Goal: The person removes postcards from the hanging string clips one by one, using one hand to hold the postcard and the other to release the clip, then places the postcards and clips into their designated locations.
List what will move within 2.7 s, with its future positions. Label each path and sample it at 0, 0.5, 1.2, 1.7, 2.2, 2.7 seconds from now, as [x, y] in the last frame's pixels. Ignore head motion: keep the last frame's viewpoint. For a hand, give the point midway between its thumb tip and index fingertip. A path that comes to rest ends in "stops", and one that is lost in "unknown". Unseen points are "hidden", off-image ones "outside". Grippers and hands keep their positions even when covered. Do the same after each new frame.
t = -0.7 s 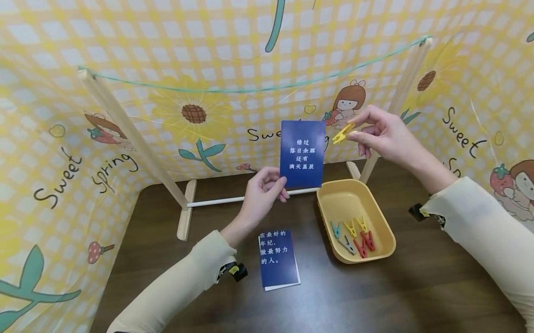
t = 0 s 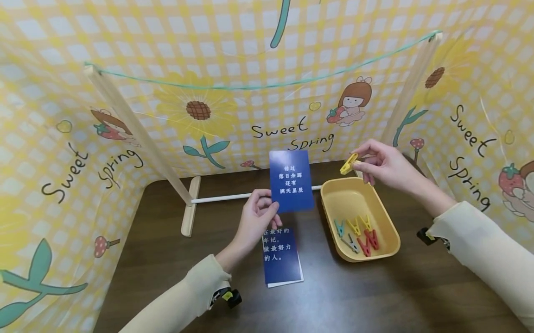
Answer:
dark blue postcard with centered white text: [291, 181] [281, 206] [276, 242] [277, 248] [280, 252] [282, 254]
yellow plastic clothespin: [349, 164] [348, 179] [347, 191] [344, 200] [342, 205] [337, 208]
left hand: [268, 199] [259, 223] [254, 252] [255, 261] [257, 264] [257, 266]
right hand: [342, 162] [340, 179] [338, 191] [333, 200] [331, 200] [325, 203]

